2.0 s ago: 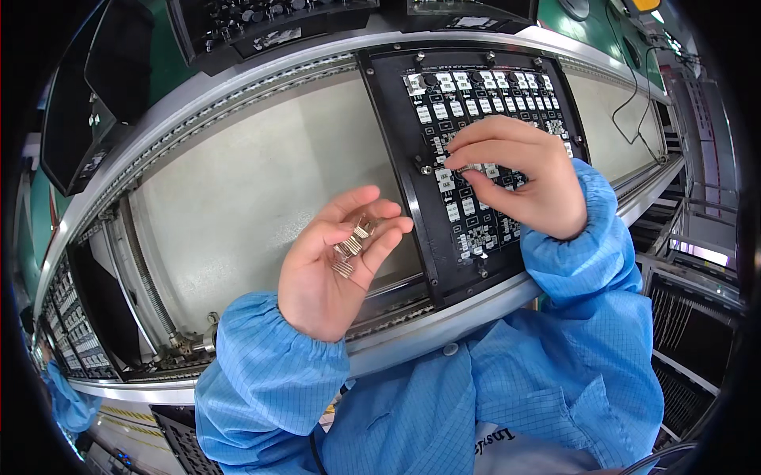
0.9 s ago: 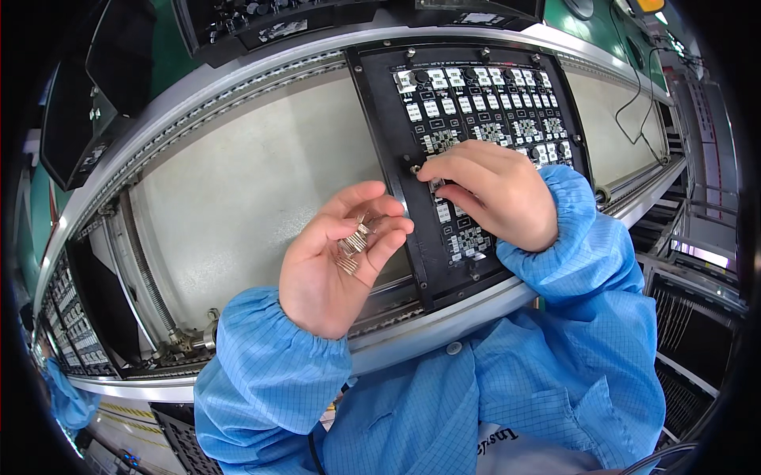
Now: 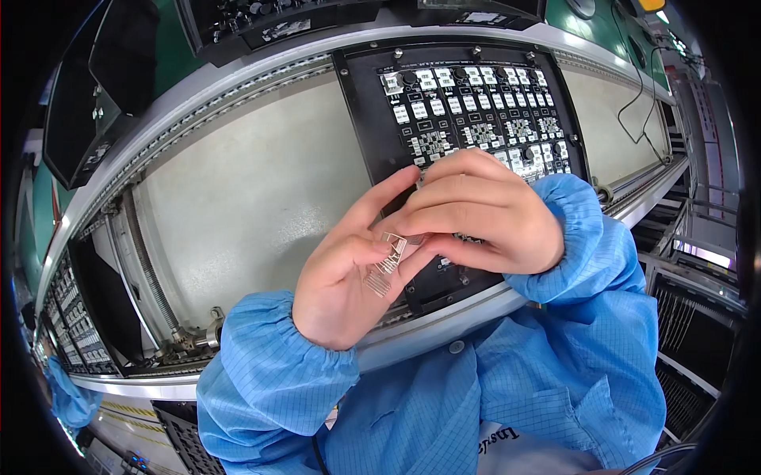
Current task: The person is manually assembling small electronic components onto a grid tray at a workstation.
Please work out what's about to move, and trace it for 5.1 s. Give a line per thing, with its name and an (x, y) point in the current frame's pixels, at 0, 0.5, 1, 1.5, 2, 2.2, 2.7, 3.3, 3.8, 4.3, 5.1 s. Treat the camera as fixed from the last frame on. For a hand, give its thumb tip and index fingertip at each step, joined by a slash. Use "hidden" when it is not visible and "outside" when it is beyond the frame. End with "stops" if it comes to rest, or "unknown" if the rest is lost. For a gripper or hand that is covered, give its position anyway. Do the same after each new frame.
bunch of small metal connectors: (384, 261) (386, 255) (388, 250) (383, 249) (383, 245) (381, 244) (384, 239) (372, 220) (351, 170) (289, 171) (327, 159)
small silver connector: hidden (446, 208) (463, 133) (429, 78) (422, 77) (417, 78) (409, 78) (428, 70) stops
small silver connector: hidden hidden hidden hidden hidden hidden hidden hidden hidden (430, 139) (461, 152)
left hand: (381, 243)/(410, 176) (390, 240)/(428, 180) (386, 222)/(423, 176) (383, 201)/(422, 193) (377, 202)/(417, 194) (379, 199)/(417, 190) (379, 194)/(416, 185) (364, 202)/(395, 138) (339, 165)/(356, 148) (281, 156)/(294, 148) unknown
right hand: (431, 249)/(408, 221) (459, 214)/(448, 199) (478, 133)/(461, 120) (440, 80)/(420, 66) (429, 83)/(409, 65) (425, 82)/(403, 64) (418, 85)/(395, 62) (410, 205)/(372, 173) (417, 166)/(384, 153) (444, 145)/(420, 130) (474, 158)/(454, 141)

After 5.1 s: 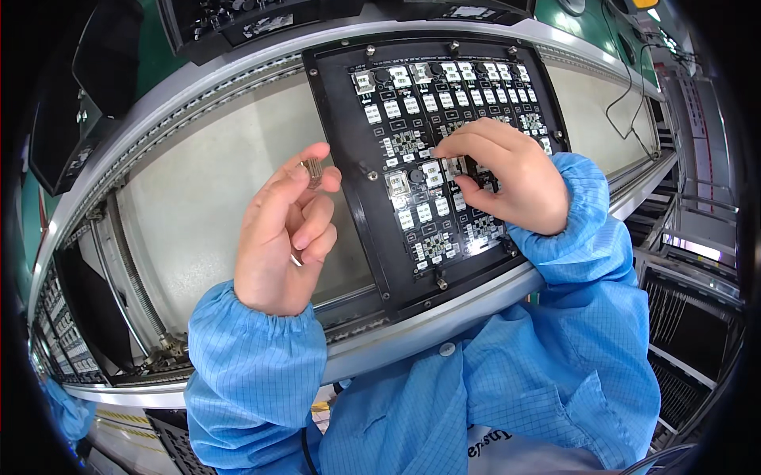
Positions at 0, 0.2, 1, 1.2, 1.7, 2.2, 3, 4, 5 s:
bunch of small metal connectors: (298, 178) (313, 174) (347, 187) (363, 189) (368, 189) (372, 189) (384, 189) hidden (279, 171)
small silver connector: (453, 167) (451, 169) (442, 173) (442, 174) (435, 179) (430, 180) hidden (430, 177) (430, 177)
small silver connector: hidden hidden hidden hidden hidden hidden (404, 179) (535, 63) (443, 70)
right hand: (468, 175)/(445, 156) (464, 177)/(438, 152) (454, 181)/(443, 154) (459, 186)/(445, 158) (450, 187)/(438, 169) (447, 188)/(435, 169) (435, 194)/(420, 175) (547, 77)/(531, 53) (454, 76)/(432, 44)

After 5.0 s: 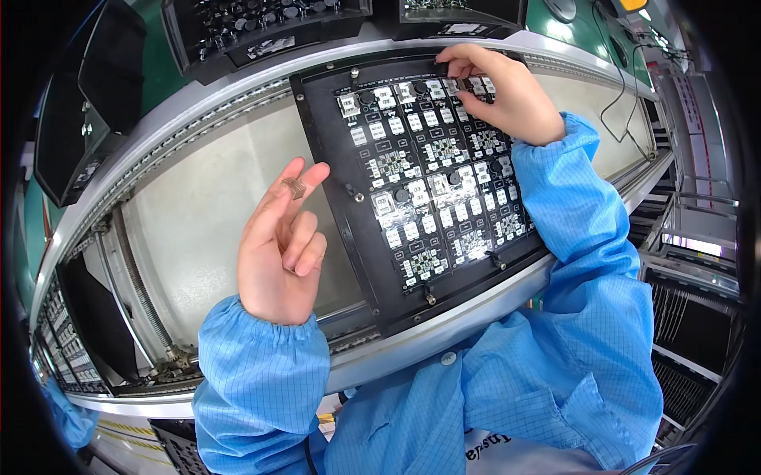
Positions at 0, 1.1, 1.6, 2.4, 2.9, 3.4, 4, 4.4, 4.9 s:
bunch of small metal connectors: (295, 189) (392, 198) (388, 234) (380, 294) (385, 279) (393, 283) (402, 284) hidden hidden
small silver connector: (453, 85) (473, 87) (456, 97) stops
small silver connector: hidden hidden (435, 234) (508, 190) (490, 182) (490, 184) (483, 189) stops
small silver connector: hidden hidden hidden hidden hidden hidden hidden (451, 262) (511, 231)
left hand: (279, 189)/(298, 164) (378, 198)/(393, 163) (433, 233)/(420, 190) (408, 239)/(426, 191) (374, 236)/(395, 176) (382, 237)/(405, 176) (392, 236)/(413, 178) (406, 206)/(427, 159) (430, 132)/(432, 99)
right hand: (464, 91)/(443, 60) (483, 98)/(472, 60) (451, 252)/(433, 228) (512, 207)/(509, 189) (500, 189)/(480, 169) (500, 192)/(482, 171) (497, 199)/(486, 170) (500, 253)/(489, 219) (508, 239)/(517, 226)

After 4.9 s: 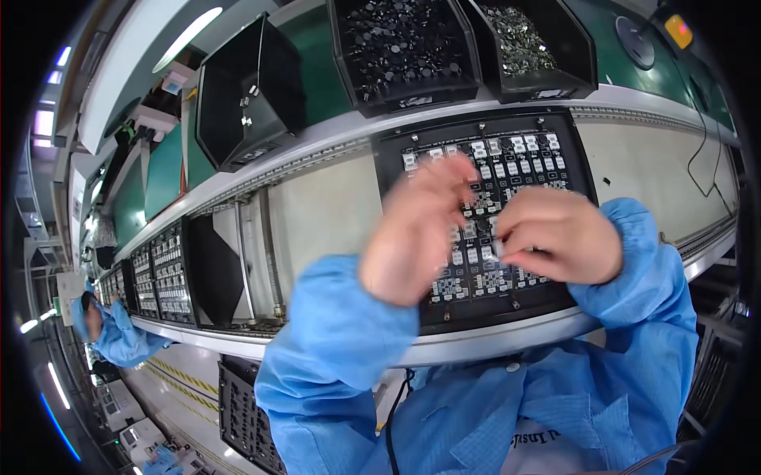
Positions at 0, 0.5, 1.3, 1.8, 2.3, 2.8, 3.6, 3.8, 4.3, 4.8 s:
small silver connector: (498, 249) (572, 151) (530, 140) (530, 140) (531, 142) (523, 143) (514, 140) stops
small silver connector: hidden hidden hidden (246, 68) (381, 130) (472, 203) (505, 238) (508, 240) (534, 211) (538, 219)
left hand: (430, 173)/(447, 150) (240, 110)/(240, 90) (264, 79)/(262, 73) (243, 68)/(242, 63) (354, 120)/(358, 112) (461, 196)/(467, 184) (501, 235)/(508, 206) (499, 235)/(510, 205) (301, 188)/(305, 172) (270, 355)/(245, 323)
right hand: (514, 262)/(516, 250) (573, 165)/(570, 156) (539, 148)/(523, 130) (535, 149)/(518, 127) (534, 152)/(525, 130) (527, 150)/(523, 138) (521, 251)/(520, 238) (525, 248)/(522, 235) (546, 216)/(534, 203) (545, 228)/(527, 208)

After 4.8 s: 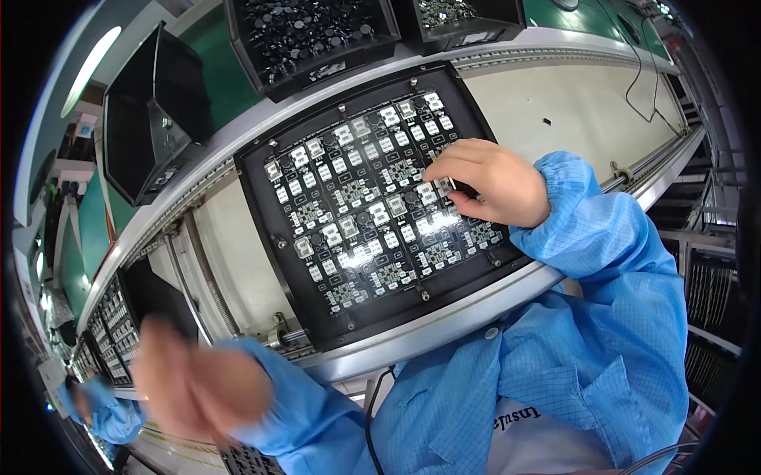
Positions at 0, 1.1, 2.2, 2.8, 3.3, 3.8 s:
black carrier tray with circuit boards: (382, 201) (382, 201) (380, 224) (411, 216) stops
black perforated cover plate: hidden (249, 450) (312, 458) (370, 465) hidden (692, 106)
left hand: (201, 395)/(166, 370) outside (261, 456)/(248, 465) outside unknown
right hand: (452, 194)/(426, 178) (446, 201)/(421, 177) (477, 165)/(466, 142) (554, 160)/(506, 126) (677, 271)/(681, 220) (702, 102)/(694, 89)

